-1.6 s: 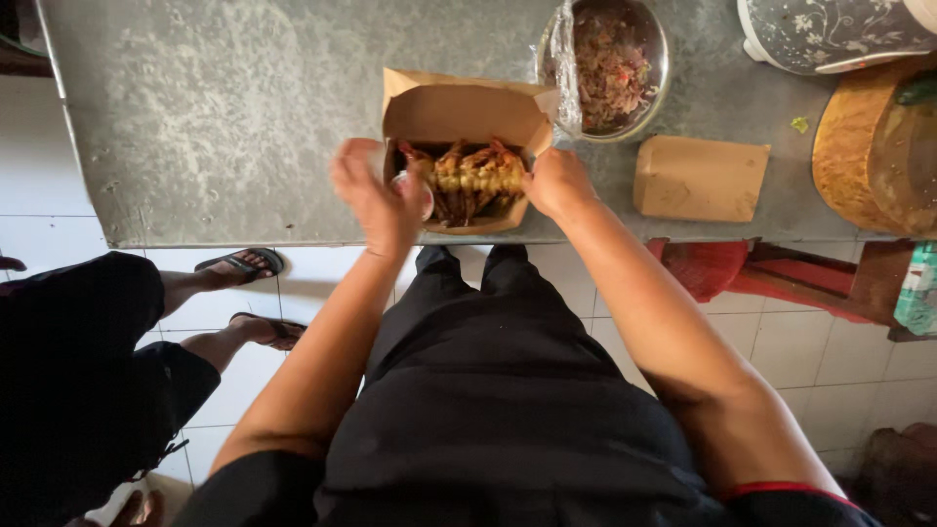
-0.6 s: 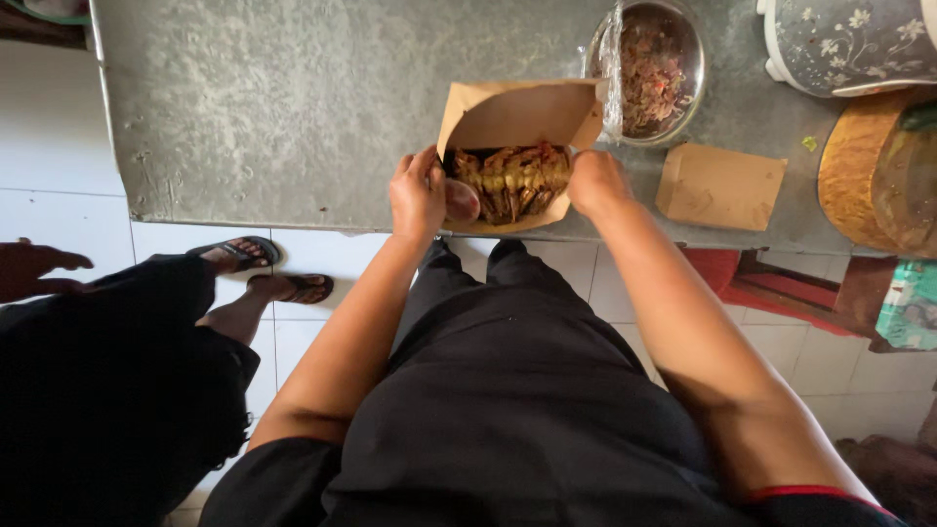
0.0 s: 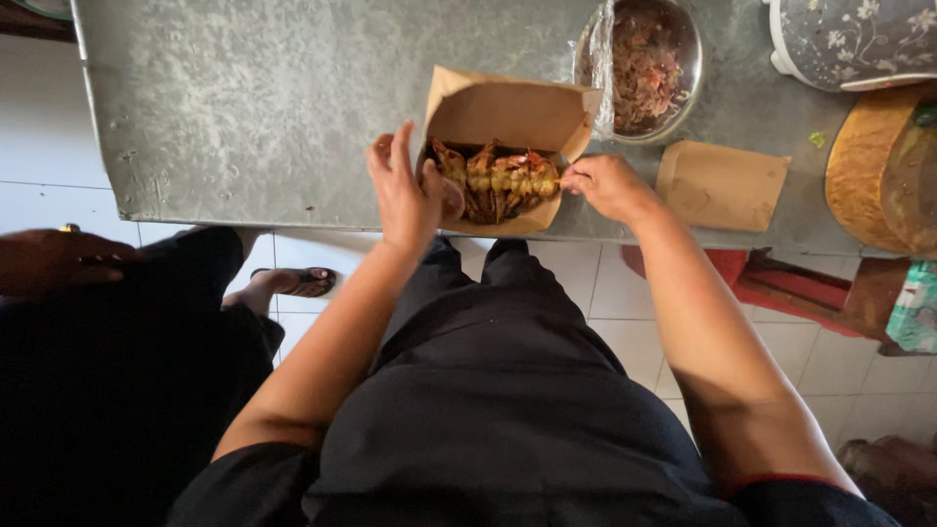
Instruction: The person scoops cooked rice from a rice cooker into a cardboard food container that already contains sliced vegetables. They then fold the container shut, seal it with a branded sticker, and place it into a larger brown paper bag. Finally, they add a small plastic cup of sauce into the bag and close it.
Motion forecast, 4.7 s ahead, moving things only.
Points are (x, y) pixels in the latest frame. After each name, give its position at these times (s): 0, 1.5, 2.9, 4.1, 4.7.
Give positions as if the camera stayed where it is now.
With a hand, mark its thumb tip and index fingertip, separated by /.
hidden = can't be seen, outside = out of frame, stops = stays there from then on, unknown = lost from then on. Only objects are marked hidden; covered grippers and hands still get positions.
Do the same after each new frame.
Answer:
brown cardboard food box with red sticker: (505, 155) (545, 152) stops
grilled prawn skewer: (498, 180) (458, 174) (469, 174) stops
left hand: (422, 171)/(406, 136) (554, 196)/(558, 183) (540, 194)/(540, 180) (548, 190)/(546, 182) (548, 189)/(547, 181)
right hand: (568, 181)/(564, 183) (548, 196)/(550, 182) stops

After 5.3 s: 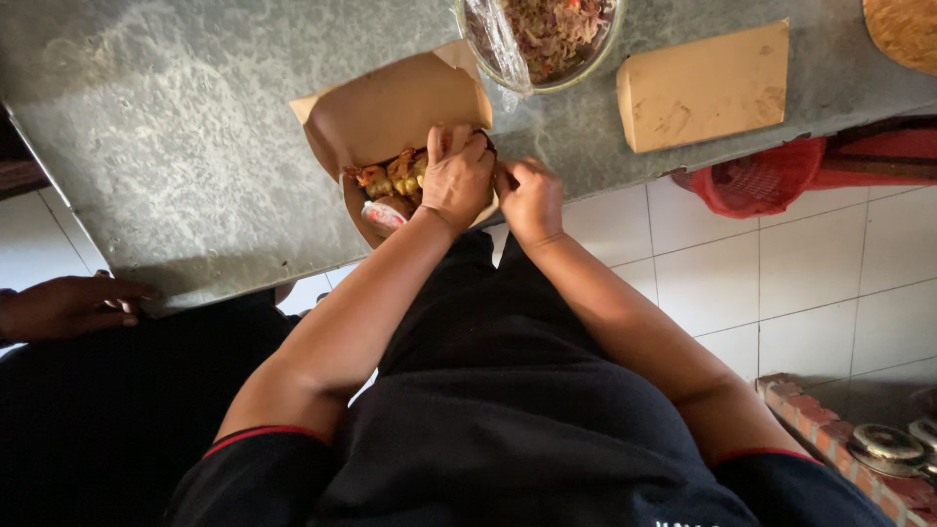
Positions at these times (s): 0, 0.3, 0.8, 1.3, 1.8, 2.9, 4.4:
brown cardboard food box with red sticker: (404, 148) (404, 148) (404, 148) (404, 148) (404, 148) (404, 148) (398, 187)
grilled prawn skewer: (403, 177) (404, 179) (401, 177) (403, 178) (407, 177) (445, 186) (408, 187)
left hand: (488, 172)/(486, 164) (490, 170)/(488, 164) (487, 169)/(487, 163) (492, 170)/(485, 167) (492, 169)/(490, 163) (382, 191)/(392, 172) (355, 191)/(326, 159)
right hand: (500, 172)/(500, 166) (498, 173)/(495, 168) (497, 170)/(500, 165) (502, 165)/(506, 162) (500, 171)/(497, 165) (502, 169)/(504, 169) (494, 140)/(496, 119)

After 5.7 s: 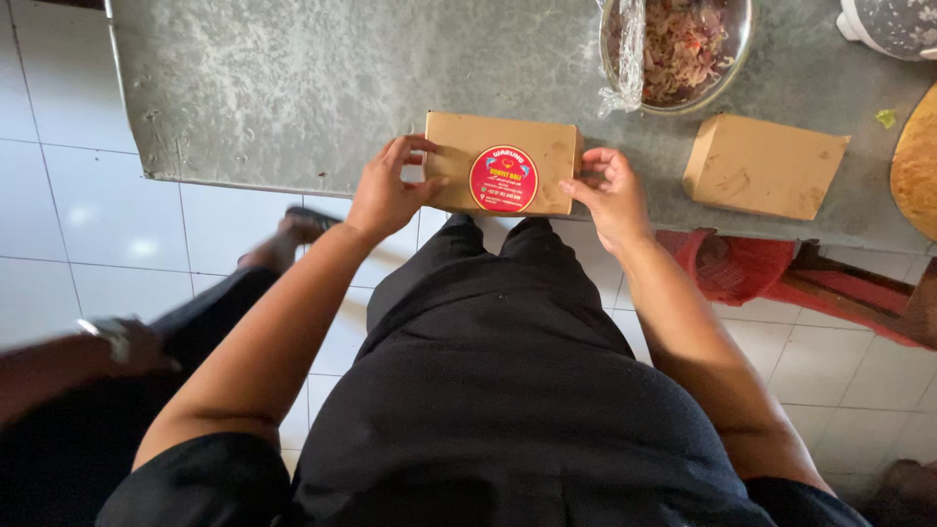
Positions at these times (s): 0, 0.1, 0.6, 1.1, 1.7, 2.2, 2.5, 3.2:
brown cardboard food box with red sticker: (501, 164) (499, 163) (498, 153) (495, 149) (495, 148) (495, 147) (493, 145) (780, 169)
left hand: (435, 181)/(426, 137) (445, 179)/(418, 143) (434, 174)/(424, 178) (426, 176)/(419, 181) (432, 178)/(419, 175) (438, 167)/(424, 129) (437, 156)/(429, 134) (721, 125)/(679, 121)
right hand: (567, 182)/(582, 157) (566, 180)/(571, 168) (574, 185)/(573, 160) (570, 183)/(561, 165) (558, 183)/(564, 158) (558, 148)/(564, 146) (554, 146)/(556, 152) (826, 189)/(802, 184)

